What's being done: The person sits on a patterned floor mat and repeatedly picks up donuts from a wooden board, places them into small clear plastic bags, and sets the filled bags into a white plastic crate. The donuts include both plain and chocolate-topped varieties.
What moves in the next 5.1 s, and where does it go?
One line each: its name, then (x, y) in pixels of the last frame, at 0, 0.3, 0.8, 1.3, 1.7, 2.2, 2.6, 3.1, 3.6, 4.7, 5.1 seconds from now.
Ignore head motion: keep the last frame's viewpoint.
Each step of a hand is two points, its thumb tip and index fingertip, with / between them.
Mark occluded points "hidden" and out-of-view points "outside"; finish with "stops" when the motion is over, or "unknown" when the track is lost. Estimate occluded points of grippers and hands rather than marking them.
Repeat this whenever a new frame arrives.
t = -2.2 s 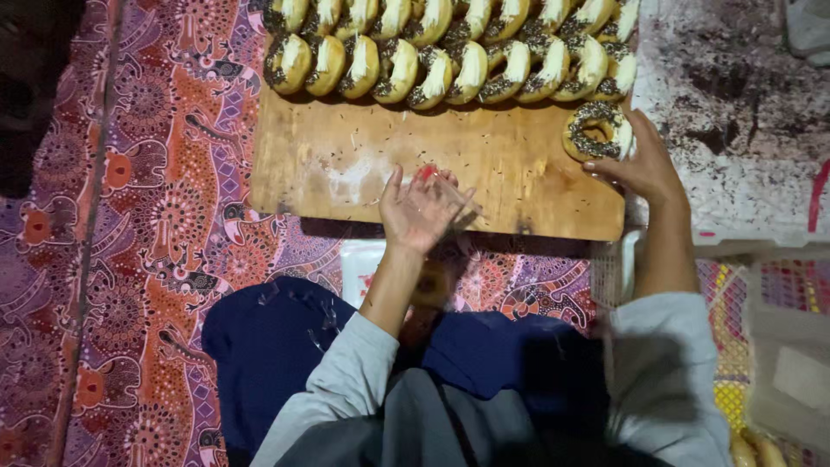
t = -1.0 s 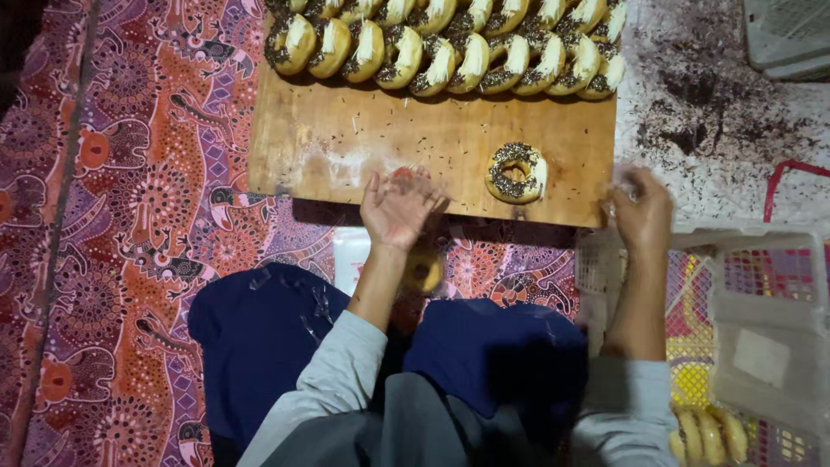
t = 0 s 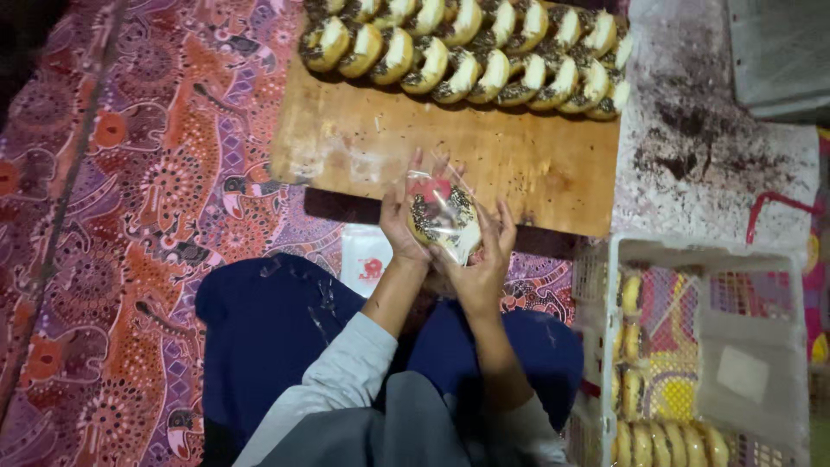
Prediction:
chocolate sprinkle and cream donut: (444, 215) (444, 200) (386, 229) (279, 357) (286, 367) (281, 350) (279, 343) (308, 344) (293, 328) (458, 269) (494, 283)
clear plastic bag with red logo: (441, 211) (445, 200) (393, 225) (293, 339) (296, 355) (292, 343) (290, 334) (314, 339) (299, 326) (458, 269) (493, 283)
golden donut in clear wrapper: (438, 271) (438, 271) (438, 271) (438, 271) (438, 271) (438, 271) (438, 271) (438, 271) (438, 271) (460, 287) (493, 301)
left hand: (386, 190)/(421, 158) (443, 242)/(432, 205) (399, 307)/(392, 273) (242, 328)/(254, 317) (263, 335)/(272, 331) (253, 330)/(265, 324) (226, 341)/(238, 327) (234, 328)/(271, 318) (240, 336)/(249, 358) (449, 260)/(438, 263) (481, 275)/(475, 260)
right hand: (431, 243)/(475, 201) (428, 226)/(473, 188) (382, 264)/(406, 207) (258, 357)/(258, 349) (255, 346)/(222, 328) (262, 345)/(241, 325) (349, 297)/(351, 275) (318, 316)/(302, 314) (310, 307)/(323, 318) (473, 259)/(488, 257) (515, 286)/(522, 265)

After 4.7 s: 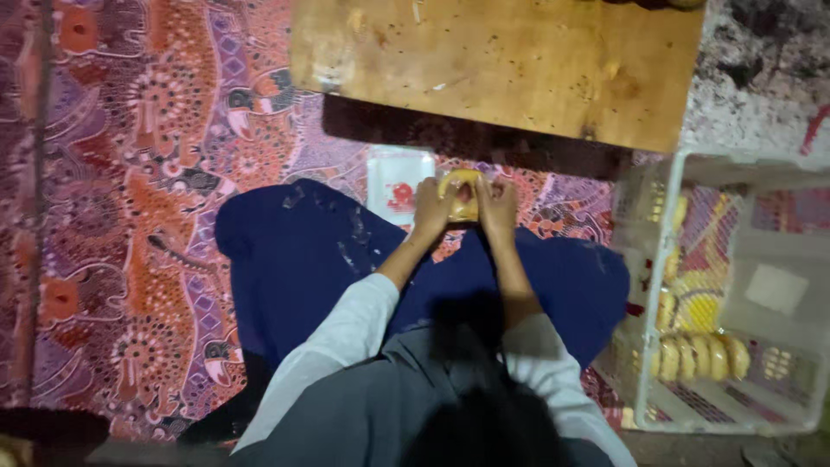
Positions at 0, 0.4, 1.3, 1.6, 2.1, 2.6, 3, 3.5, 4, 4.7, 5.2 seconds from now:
chocolate sprinkle and cream donut: (460, 193) (498, 206) (688, 306) (698, 310) (698, 310) (698, 310) (698, 310) (698, 310) (698, 310) (698, 310) hidden
clear plastic bag with red logo: (460, 193) (498, 206) (688, 306) (698, 310) (698, 310) (698, 310) (698, 310) (698, 310) (698, 310) (698, 310) hidden
golden donut in clear wrapper: (463, 211) (506, 222) (711, 313) (716, 313) (716, 313) (716, 313) (716, 313) (716, 313) (716, 313) (716, 313) hidden
clear plastic bag with red logo: hidden hidden hidden hidden hidden hidden hidden (398, 189) (396, 186) (371, 155) (327, 90)
left hand: (456, 181)/(442, 185) (495, 195)/(487, 179) (385, 167)/(381, 159) (387, 168)/(382, 160) (396, 163)/(390, 160) (396, 165)/(391, 161) (377, 166)/(376, 164) (378, 177)/(378, 166) (394, 180)/(397, 167) (346, 131)/(342, 128) (312, 78)/(307, 48)
right hand: (481, 180)/(495, 179) (528, 206)/(534, 185) (700, 295)/(745, 292) (681, 246)/(683, 244) (709, 295)/(715, 287) (672, 270)/(676, 262) (654, 247)/(657, 232) (434, 174)/(447, 144) (414, 154)/(435, 138) (394, 151)/(398, 120) (321, 142)/(313, 116)

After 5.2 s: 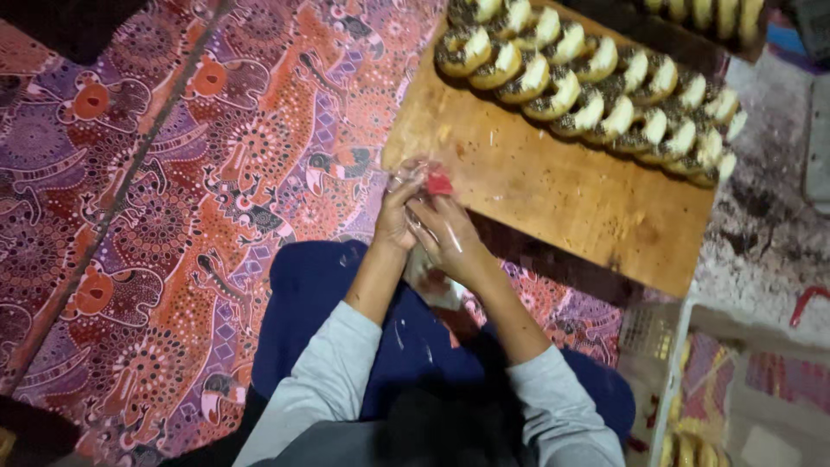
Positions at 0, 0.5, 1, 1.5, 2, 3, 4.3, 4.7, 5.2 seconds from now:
chocolate sprinkle and cream donut: (463, 51) (453, 59) (393, 169) (411, 187) (337, 295) (346, 302) (473, 293) (476, 294) (481, 296)
clear plastic bag with red logo: (429, 189) (356, 141) (390, 163) (411, 186) (344, 292) (347, 297) (473, 293) (476, 294) (481, 296)
left hand: (421, 178)/(422, 155) (326, 129)/(337, 121) (337, 150)/(362, 123) (430, 232)/(424, 219) (311, 297)/(318, 283) (336, 323)/(336, 308) (428, 275)/(427, 249) (441, 265)/(439, 243) (431, 249)/(432, 237)
right hand: (418, 230)/(418, 208) (441, 86)/(478, 36) (388, 201)/(417, 160) (425, 218)/(435, 207) (366, 297)/(370, 280) (368, 320)/(369, 283) (497, 272)/(500, 268) (452, 255)/(452, 251) (477, 262)/(473, 255)

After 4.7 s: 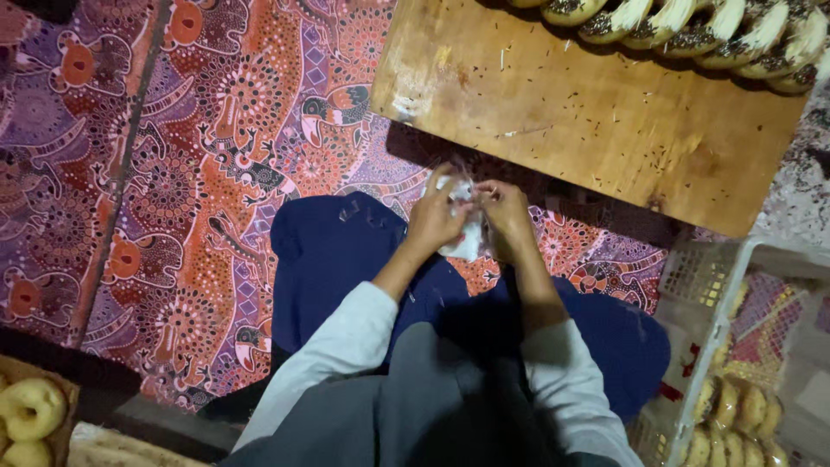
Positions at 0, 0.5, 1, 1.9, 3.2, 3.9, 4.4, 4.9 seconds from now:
chocolate sprinkle and cream donut: outside outside outside outside outside (485, 109) (497, 110) (497, 110)
clear plastic bag with red logo: (463, 197) (472, 197) (475, 197) (470, 229) (431, 97) (405, 99) (431, 182) (439, 224)
left hand: (462, 204)/(458, 180) (450, 188)/(452, 174) (465, 213)/(469, 199) (458, 213)/(458, 206) (389, 87)/(383, 62) (349, 74)/(358, 74) (376, 129)/(395, 130) (419, 202)/(424, 197)
right hand: (474, 193)/(474, 188) (502, 200)/(497, 192) (521, 196)/(538, 203) (491, 229)/(519, 193) (491, 82)/(486, 91) (464, 133)/(505, 87) (454, 173)/(449, 162) (458, 222)/(467, 178)

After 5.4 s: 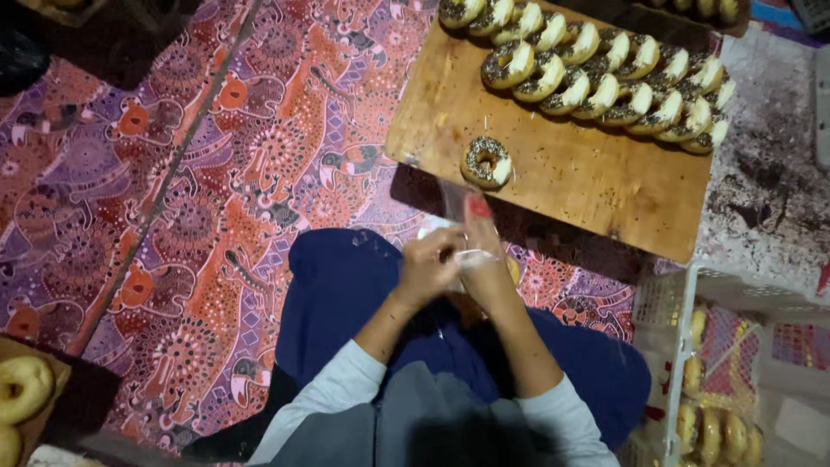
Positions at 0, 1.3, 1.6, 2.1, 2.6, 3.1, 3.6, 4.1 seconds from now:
chocolate sprinkle and cream donut: (486, 162) (435, 194) (435, 200) (361, 286) (351, 312) (360, 303) (362, 283) (363, 306)
clear plastic bag with red logo: (469, 223) (435, 196) (431, 202) (364, 284) (353, 309) (362, 301) (363, 278) (364, 303)
left hand: (456, 243)/(457, 234) (423, 199)/(420, 180) (453, 243)/(452, 232) (344, 277)/(354, 270) (345, 284)/(353, 282) (353, 280)/(358, 276) (351, 277)/(354, 267) (334, 283)/(347, 283)
right hand: (456, 235)/(455, 209) (430, 223)/(462, 182) (438, 226)/(460, 187) (374, 281)/(378, 266) (348, 285)/(333, 263) (365, 289)/(355, 266) (421, 282)/(423, 263) (388, 273)/(370, 276)

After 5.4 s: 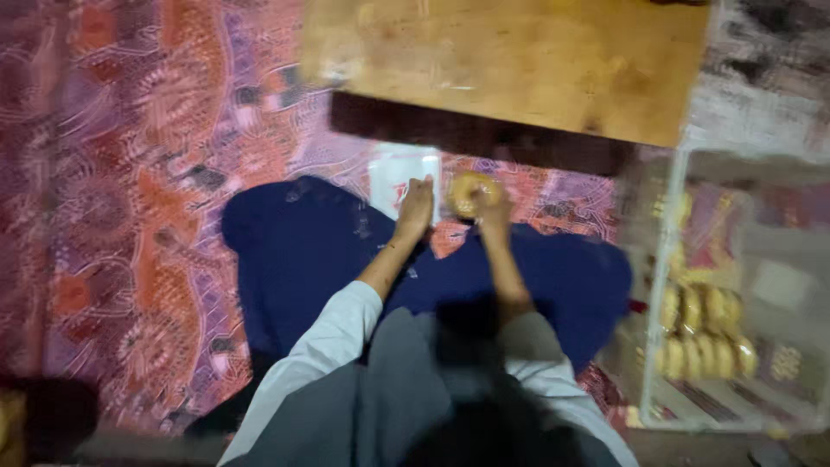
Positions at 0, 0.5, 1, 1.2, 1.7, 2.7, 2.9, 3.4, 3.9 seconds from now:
chocolate sprinkle and cream donut: (472, 204) (601, 229) (792, 291) (781, 294) (799, 304) (779, 305) stops
clear plastic bag with red logo: (472, 204) (601, 229) (792, 291) (781, 294) (799, 304) (779, 305) stops
chocolate sprinkle and cream donut: (472, 193) (598, 219) (765, 294) (758, 296) (759, 299) (768, 306) stops
clear plastic bag with red logo: (472, 193) (595, 219) (765, 294) (758, 296) (759, 299) (768, 306) stops
left hand: (426, 175)/(423, 182) (495, 193)/(489, 197) (401, 176)/(395, 174) (406, 177)/(402, 163) (403, 169)/(399, 168) (407, 172)/(403, 170) (404, 171)/(399, 171) (625, 208)/(635, 194) (659, 278)/(655, 273)
right hand: (472, 183)/(496, 174) (619, 219)/(608, 206) (769, 292)/(816, 286) (754, 298)/(796, 287) (770, 288)/(785, 284) (758, 271)/(759, 264) (734, 292)/(745, 269) (724, 317)/(745, 301) (659, 309)/(711, 290)

